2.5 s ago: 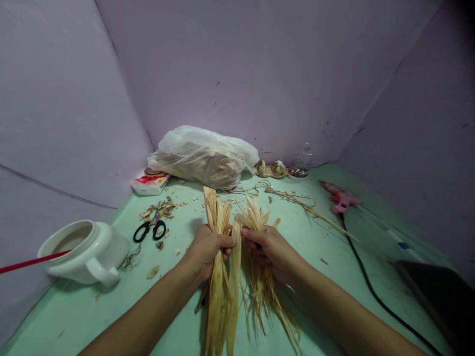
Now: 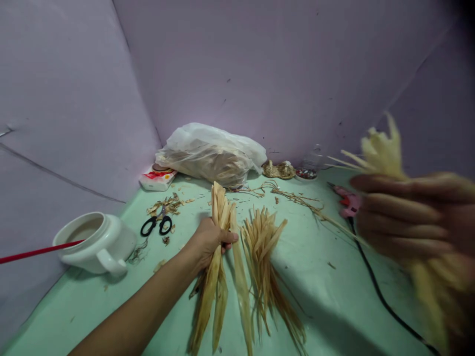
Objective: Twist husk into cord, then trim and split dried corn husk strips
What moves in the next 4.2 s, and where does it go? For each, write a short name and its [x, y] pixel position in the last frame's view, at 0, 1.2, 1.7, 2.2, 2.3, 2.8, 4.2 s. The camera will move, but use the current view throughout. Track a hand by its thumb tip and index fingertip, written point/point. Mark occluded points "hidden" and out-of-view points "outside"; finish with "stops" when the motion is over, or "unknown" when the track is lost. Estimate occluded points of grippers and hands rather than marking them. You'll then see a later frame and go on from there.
bunch of thin split husk strips: hidden [264, 243] [304, 216] [357, 209] [288, 228] [269, 247] hidden
left hand: [241, 237]/[232, 234] [245, 245]/[242, 238] [236, 235]/[228, 226] [238, 234]/[229, 224] [241, 233]/[233, 224] [235, 220]/[235, 221] [235, 226]/[232, 224]

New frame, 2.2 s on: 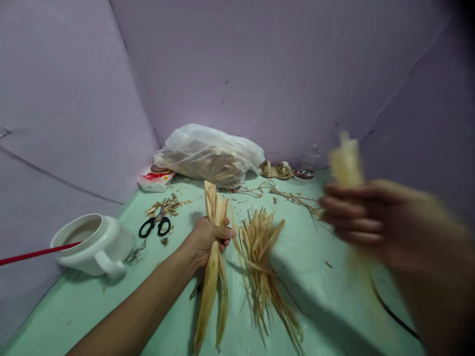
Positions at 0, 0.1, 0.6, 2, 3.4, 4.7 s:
bunch of thin split husk strips: [353, 208] [286, 227] [267, 247] hidden [269, 244] [267, 245]
left hand: [237, 234]/[228, 224] [240, 233]/[232, 225] [234, 220]/[233, 221] [234, 226]/[231, 224] [248, 249]/[250, 234] [247, 242]/[244, 235]
right hand: [317, 204]/[315, 213] [280, 221]/[274, 227] [247, 239]/[251, 241] unknown

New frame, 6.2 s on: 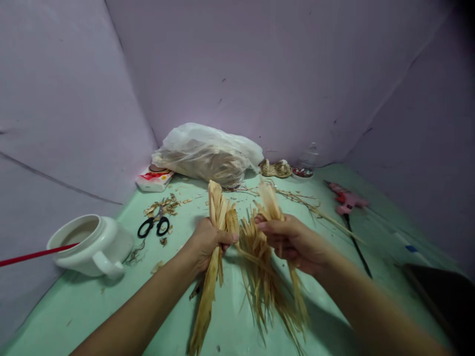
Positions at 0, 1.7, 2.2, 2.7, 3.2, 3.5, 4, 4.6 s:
bunch of thin split husk strips: [282, 235] [369, 208] [268, 241] [268, 242] [267, 242] [265, 242] [265, 242] [271, 235]
left hand: [241, 238]/[235, 232] [233, 231]/[229, 228] [243, 234]/[238, 229] [244, 245]/[241, 233] [245, 246]/[238, 238] [242, 240]/[236, 234] [246, 243]/[242, 237] [241, 239]/[236, 234]
right hand: [262, 228]/[265, 225] [364, 183]/[358, 201] [241, 228]/[247, 235] [246, 233]/[256, 235] [243, 234]/[253, 238] [242, 234]/[252, 238] [242, 244]/[246, 242] [254, 233]/[260, 234]

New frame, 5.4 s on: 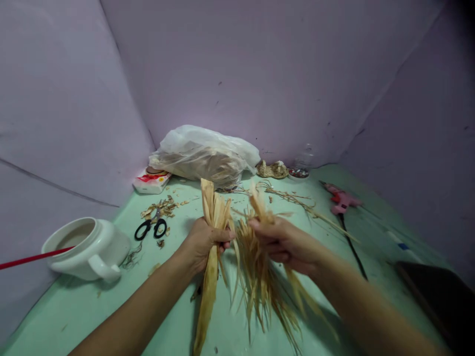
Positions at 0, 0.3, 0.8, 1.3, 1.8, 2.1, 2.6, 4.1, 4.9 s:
bunch of wide dried corn husks: [212, 254] [216, 255] [222, 256] [227, 261] [220, 257] stops
left hand: [239, 235]/[231, 231] [241, 231]/[238, 232] [248, 236]/[243, 237] [256, 245]/[252, 237] [245, 235]/[238, 235] [242, 235]/[235, 234] [235, 230]/[229, 230] [247, 238]/[247, 227] [245, 240]/[245, 229]
right hand: [254, 223]/[267, 231] [244, 228]/[248, 237] [250, 218]/[262, 226] [243, 225]/[249, 237] [246, 227]/[254, 228] [242, 226]/[245, 232] [244, 228]/[255, 232] [239, 238]/[247, 234] [253, 239]/[259, 240]

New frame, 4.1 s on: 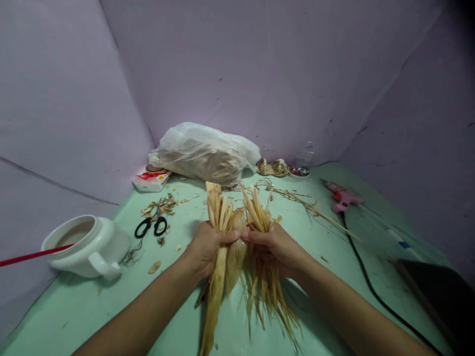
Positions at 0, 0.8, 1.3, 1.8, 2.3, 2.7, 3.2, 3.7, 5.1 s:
bunch of thin split husk strips: [264, 239] [265, 238] [310, 210] [265, 236] [264, 239] [264, 239] [262, 241] [262, 238] [259, 243]
left hand: [247, 236]/[247, 225] [245, 238]/[244, 227] [236, 233]/[235, 226] [243, 233]/[243, 227] [247, 239]/[248, 227] [246, 238]/[244, 231] [246, 238]/[243, 231] [240, 238]/[241, 236] [243, 245]/[243, 240]
right hand: [239, 236]/[247, 232] [253, 238]/[259, 238] [304, 207]/[302, 204] [257, 231]/[257, 229] [245, 235]/[249, 233] [245, 235]/[251, 233] [241, 237]/[235, 227] [255, 236]/[260, 236] [242, 243]/[245, 248]

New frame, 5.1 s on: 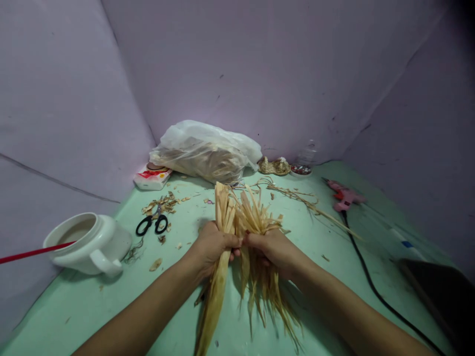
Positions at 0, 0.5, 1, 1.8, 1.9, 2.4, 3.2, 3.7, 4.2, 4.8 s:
bunch of wide dried corn husks: [222, 257] [218, 255] [218, 255] [218, 255] [220, 256] [219, 256] [220, 256] [219, 256] [211, 253] [216, 254]
bunch of thin split husk strips: [260, 241] [263, 241] [324, 197] [264, 238] [263, 239] [265, 238] [260, 239] [260, 239] [297, 206] [264, 236]
right hand: [243, 241]/[245, 246] [252, 240]/[258, 240] [322, 198]/[320, 196] [241, 234]/[244, 230] [239, 235]/[240, 231] [244, 234]/[253, 234] [239, 238]/[232, 225] [243, 240]/[248, 242] [287, 203]/[288, 203] [245, 235]/[258, 237]

